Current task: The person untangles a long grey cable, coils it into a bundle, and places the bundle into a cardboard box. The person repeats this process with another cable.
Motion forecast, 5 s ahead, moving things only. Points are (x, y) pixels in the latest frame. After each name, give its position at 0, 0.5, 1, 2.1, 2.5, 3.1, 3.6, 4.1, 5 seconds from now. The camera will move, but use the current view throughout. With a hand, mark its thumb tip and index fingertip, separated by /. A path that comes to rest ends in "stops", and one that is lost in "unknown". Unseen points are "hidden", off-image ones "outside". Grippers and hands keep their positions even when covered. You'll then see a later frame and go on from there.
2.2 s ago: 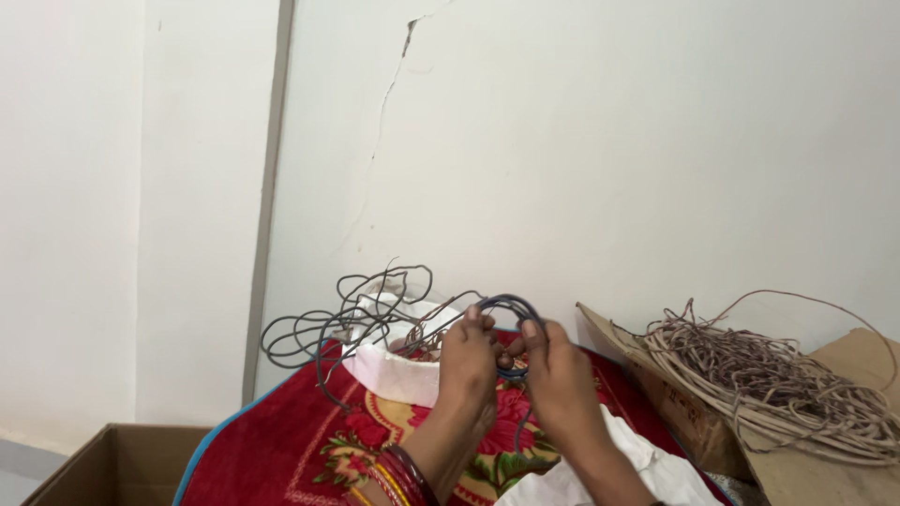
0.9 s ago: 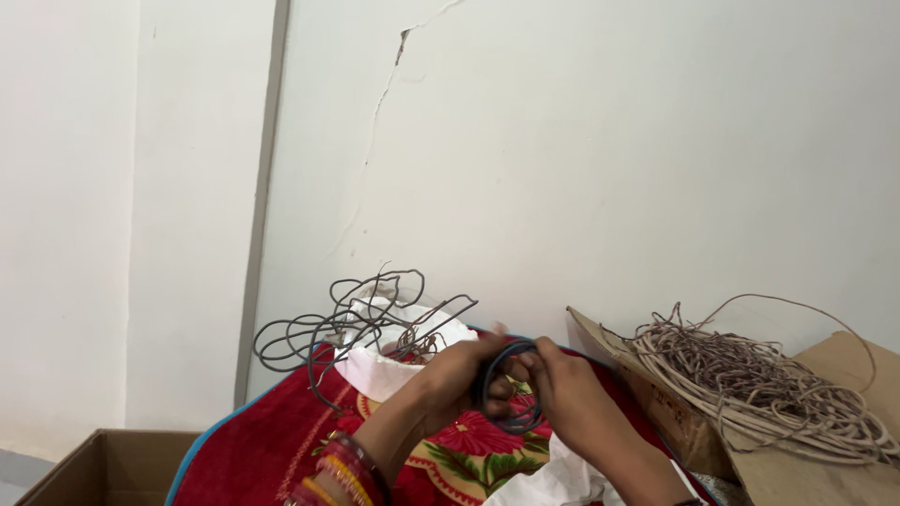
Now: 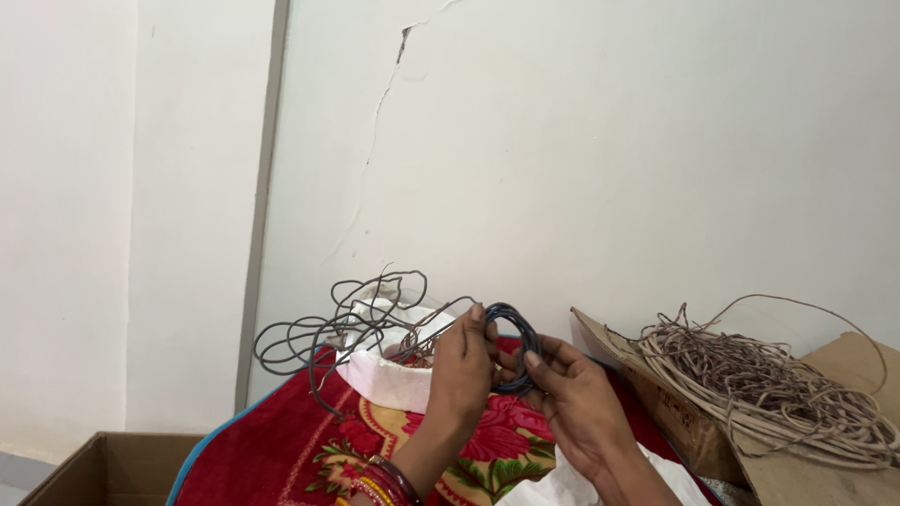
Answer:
coiled blue-grey cable: (509, 347) (512, 346) (504, 359) (522, 366) (516, 356) (522, 339) (521, 347) (514, 341) (527, 371)
thin copper tie wire: hidden hidden hidden hidden hidden hidden hidden (563, 362) (543, 369)
left hand: (475, 306)/(497, 342) (478, 307)/(500, 340) (465, 307)/(482, 345) (502, 322)/(503, 343) (482, 324)/(476, 316) (519, 314)/(509, 312) (519, 325)/(518, 331) (508, 318)/(507, 326) (523, 334)/(522, 338)
right hand: (535, 356)/(521, 347) (543, 348)/(520, 340) (536, 381)/(534, 369) (545, 350)/(535, 332) (534, 345)/(530, 339) (555, 334)/(540, 336) (538, 403)/(518, 387) (578, 350)/(572, 348) (560, 364)/(538, 361)

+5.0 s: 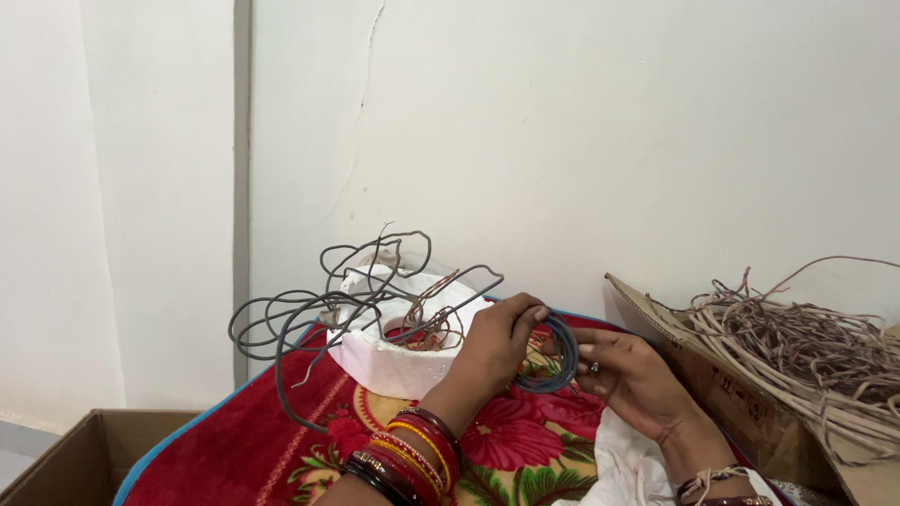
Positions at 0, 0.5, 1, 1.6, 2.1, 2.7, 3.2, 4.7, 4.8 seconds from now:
coiled blue-grey cable: (546, 353) (560, 364) (537, 392) (518, 380) (523, 377) (521, 388) (526, 391) (535, 377) (537, 377)
thin copper tie wire: (565, 349) (577, 344) (545, 336) (509, 327) (539, 337) (537, 346) (544, 336) (574, 339) (574, 339)
left hand: (541, 310)/(540, 313) (559, 354)/(577, 334) (549, 340)/(534, 337) (512, 315)/(498, 324) (527, 317)/(511, 317) (540, 341)/(545, 330) (542, 332)/(529, 308) (557, 354)/(560, 326) (559, 349)/(558, 321)
right hand: (586, 343)/(558, 339) (591, 335)/(584, 358) (554, 364)/(540, 375) (526, 353)/(522, 328) (551, 335)/(539, 344) (548, 343)/(537, 341) (545, 345)/(537, 342) (584, 337)/(564, 337) (582, 338)/(566, 337)

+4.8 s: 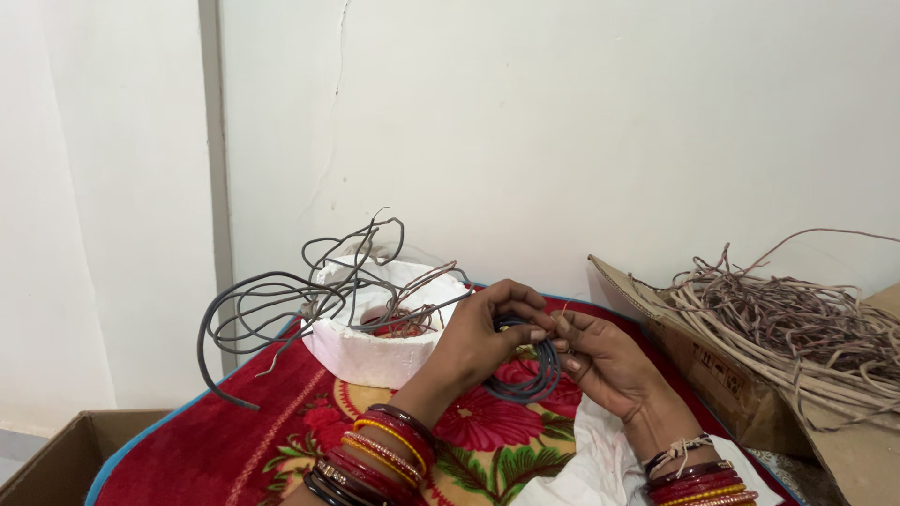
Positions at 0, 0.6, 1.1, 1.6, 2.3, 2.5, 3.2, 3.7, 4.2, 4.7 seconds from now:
coiled blue-grey cable: (523, 363) (517, 371) (512, 366) (507, 362) (522, 338) (528, 334) (484, 354) (86, 456) outside hidden
long grey cable: (307, 291) (307, 291) (307, 291) (307, 291) (307, 291) (307, 291) (307, 291) (307, 291) (307, 291) (326, 298)
thin copper tie wire: (558, 323) (545, 340) (535, 327) (518, 311) hidden hidden hidden hidden hidden hidden
left hand: (543, 333)/(542, 305) (534, 336)/(532, 331) (528, 323)/(523, 323) (513, 306)/(508, 318) (497, 290)/(493, 288) (510, 291)/(515, 288) (463, 318)/(470, 292) (73, 406)/(77, 399) (56, 430)/(50, 418) (308, 280)/(315, 260)
right hand: (567, 322)/(551, 321) (565, 340)/(556, 342) (539, 327)/(545, 318) (532, 319)/(535, 308) (540, 320)/(527, 307) (552, 311)/(536, 305) (509, 318)/(487, 315) (124, 423)/(135, 429) (85, 457)/(122, 432) (330, 266)/(323, 254)

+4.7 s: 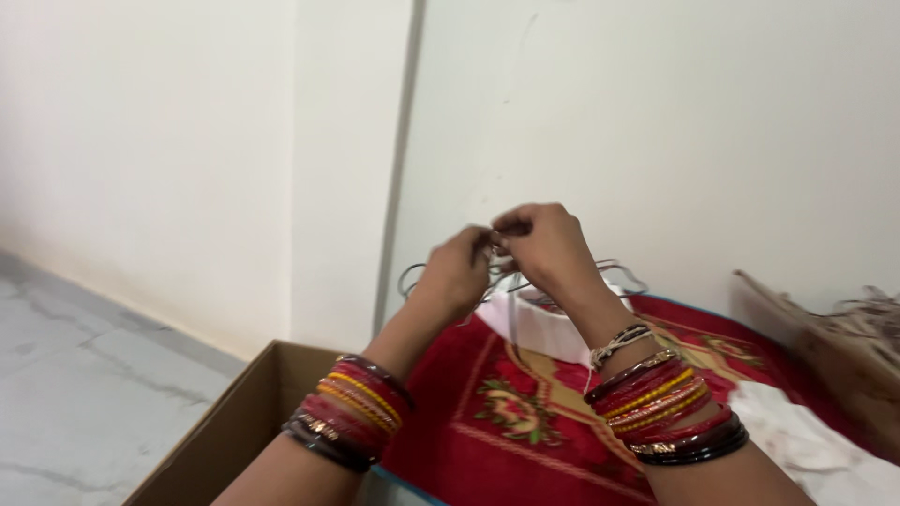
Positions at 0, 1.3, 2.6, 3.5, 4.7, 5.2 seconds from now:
long grey cable: (495, 267) (483, 261) (637, 182) (799, 91) (649, 288) (650, 344)
left hand: (485, 250)/(486, 236) (537, 298)/(539, 277) (674, 237)/(648, 147) (577, 310)/(567, 281) (598, 226)/(634, 188) (636, 291)/(669, 225)
right hand: (503, 241)/(495, 231) (563, 255)/(544, 246) (706, 134)/(677, 151) outside (712, 381)/(696, 334) (629, 309)/(643, 306)

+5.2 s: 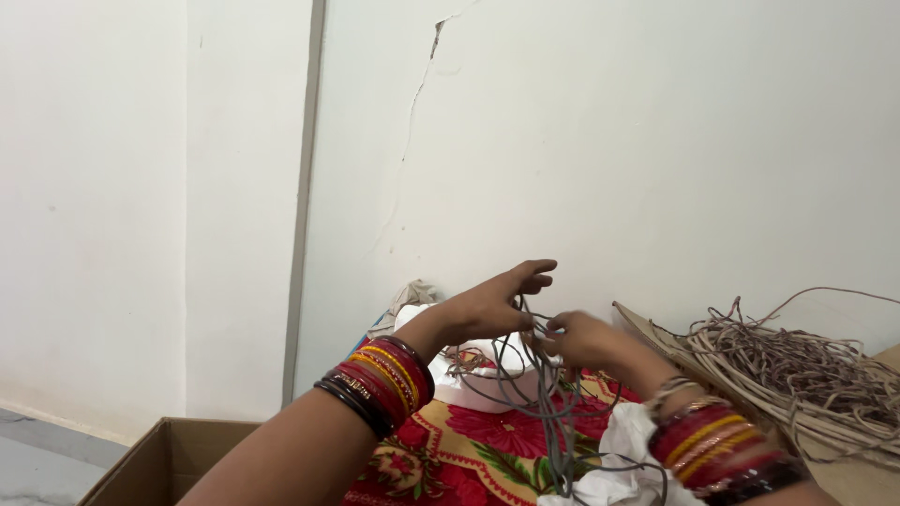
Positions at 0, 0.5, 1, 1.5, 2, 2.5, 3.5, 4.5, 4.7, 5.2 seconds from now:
long grey cable: (546, 372) (594, 266) (631, 232) (698, 304) (761, 209) (738, 217) (671, 271) (665, 359) (678, 370) (686, 349)
thin black wire: (485, 379) (485, 379) (517, 345) (493, 334) (454, 311) (527, 405) (512, 358) (518, 431) stops
left hand: (523, 325)/(550, 264) (510, 315)/(514, 268) (556, 300)/(547, 300) (464, 316)/(461, 318) (470, 363)/(464, 345) (517, 401)/(519, 368) (478, 364)/(509, 339) (520, 380)/(511, 382) (466, 311)/(475, 335) (514, 279)/(512, 274)
right hand: (527, 341)/(544, 337) (606, 256)/(595, 263) (691, 224)/(658, 222) (732, 248)/(718, 260) outside (880, 236)/(864, 229) (737, 219)/(726, 223) (709, 311)/(694, 303) (755, 312)/(738, 304) (691, 358)/(696, 349)

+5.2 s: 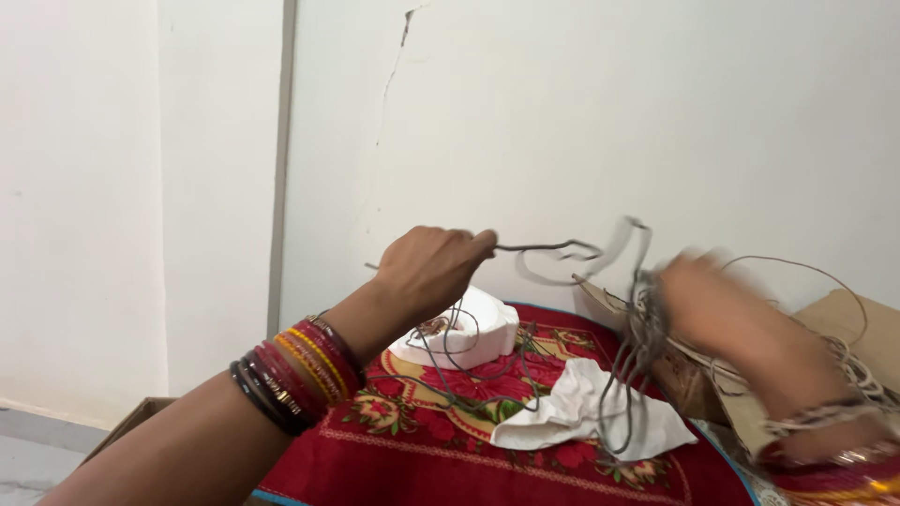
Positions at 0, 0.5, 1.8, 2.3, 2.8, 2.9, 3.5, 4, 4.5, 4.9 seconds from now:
long grey cable: (633, 309) (628, 331) (658, 280) (615, 246) (534, 263) (526, 256) (542, 273) (593, 254) (543, 265) (473, 221)
left hand: (482, 249)/(482, 245) (481, 222)/(452, 248) (548, 285)/(516, 279) (458, 181)/(449, 215) (500, 191)/(499, 198) (490, 188)/(486, 190) (500, 159)/(525, 189) (578, 233)/(562, 289) (519, 158)/(543, 189) (479, 116)/(481, 137)
right hand: (641, 320)/(647, 314) (568, 224)/(582, 219) (595, 309)/(573, 272) (704, 287)/(721, 300) (537, 263)/(553, 228) (537, 271)/(544, 268) (579, 304)/(575, 295) (600, 247)/(611, 243) (534, 196)/(522, 185) (470, 285)/(469, 289)

